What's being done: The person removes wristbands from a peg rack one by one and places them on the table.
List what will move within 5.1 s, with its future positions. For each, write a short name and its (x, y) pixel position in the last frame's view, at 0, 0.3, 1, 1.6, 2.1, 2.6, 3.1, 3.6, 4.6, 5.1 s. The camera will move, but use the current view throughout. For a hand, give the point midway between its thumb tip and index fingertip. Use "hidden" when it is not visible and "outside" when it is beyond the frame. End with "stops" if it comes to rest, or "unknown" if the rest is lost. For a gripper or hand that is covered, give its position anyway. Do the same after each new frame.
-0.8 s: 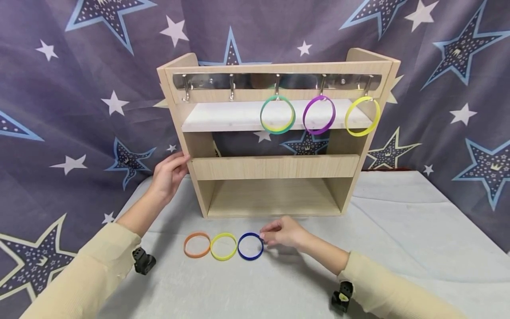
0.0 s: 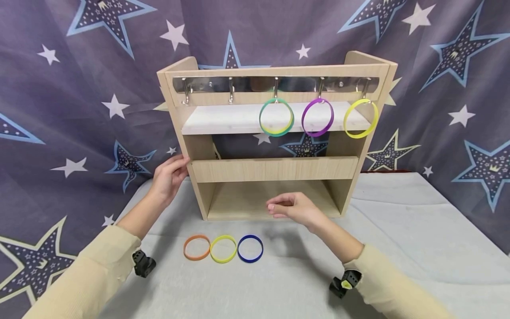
green wristband: (276, 117) (276, 117) (276, 117) (276, 117) (279, 118) (287, 109) (281, 118) (275, 145) (263, 185) (263, 201)
right hand: (264, 206) (266, 190) (272, 159) (274, 139) (279, 128) (284, 119) (284, 123) (279, 145) (269, 181) (269, 198)

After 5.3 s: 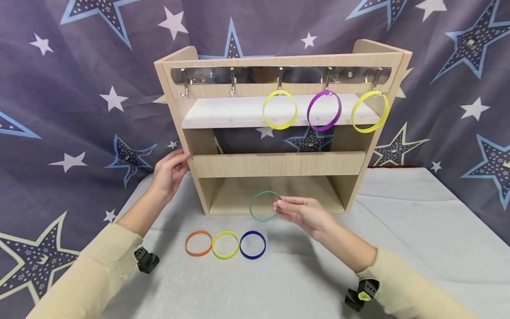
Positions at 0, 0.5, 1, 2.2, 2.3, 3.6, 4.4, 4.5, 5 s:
green wristband: (265, 206) (271, 223) (278, 238) (280, 245) stops
right hand: (271, 203) (277, 218) (282, 231) (284, 225) (284, 221) (281, 141) (283, 130) (283, 130) (278, 129)

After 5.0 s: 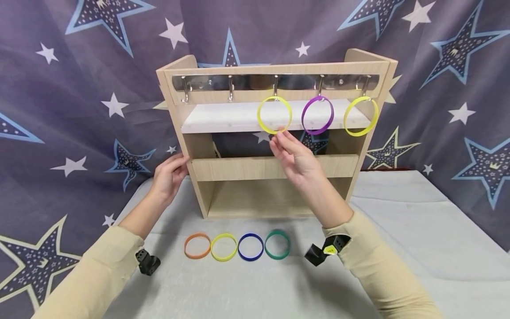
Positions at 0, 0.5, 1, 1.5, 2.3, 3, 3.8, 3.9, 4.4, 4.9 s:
yellow wristband: (274, 115) (275, 111) (276, 108) (278, 128) (277, 160) (282, 192) (290, 222) (292, 226) (303, 240) (302, 243)
right hand: (274, 133) (275, 125) (278, 121) (282, 133) (285, 164) (288, 189) (294, 217) (295, 221) (305, 230) (306, 235)

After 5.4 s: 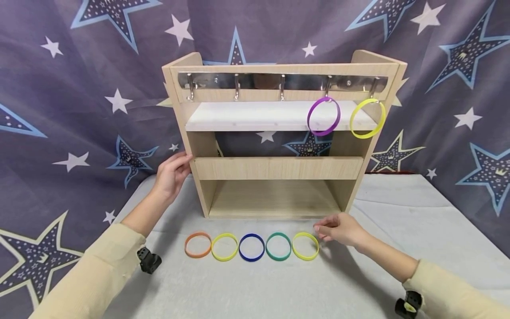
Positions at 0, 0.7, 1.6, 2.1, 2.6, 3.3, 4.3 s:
purple wristband: (324, 116) (324, 116) (324, 116) (324, 116) (325, 116) (328, 111) (319, 150)
right hand: (309, 229) (312, 197) (315, 160) (320, 139) (319, 130) (328, 119) (322, 150)

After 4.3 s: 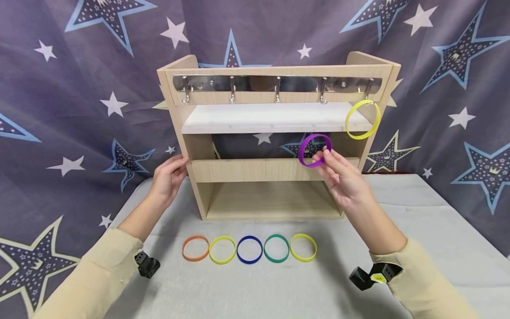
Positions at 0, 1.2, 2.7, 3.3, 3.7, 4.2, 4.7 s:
purple wristband: (316, 151) (301, 206) (333, 245) (331, 248) stops
right hand: (318, 151) (301, 205) (333, 239) (333, 239) (334, 233) (340, 213) (345, 195)

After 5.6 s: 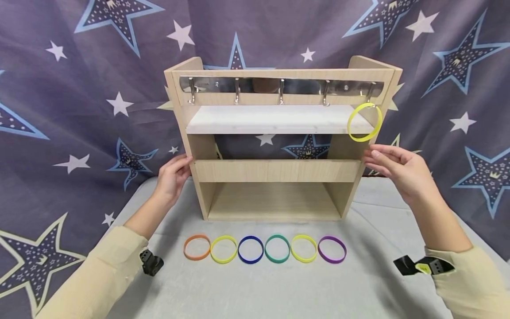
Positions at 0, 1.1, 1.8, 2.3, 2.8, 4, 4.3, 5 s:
yellow wristband: (365, 122) (365, 122) (374, 113) (370, 135) (367, 155) (354, 206) (354, 217) hidden
right hand: (362, 154) (358, 134) (370, 123) unknown

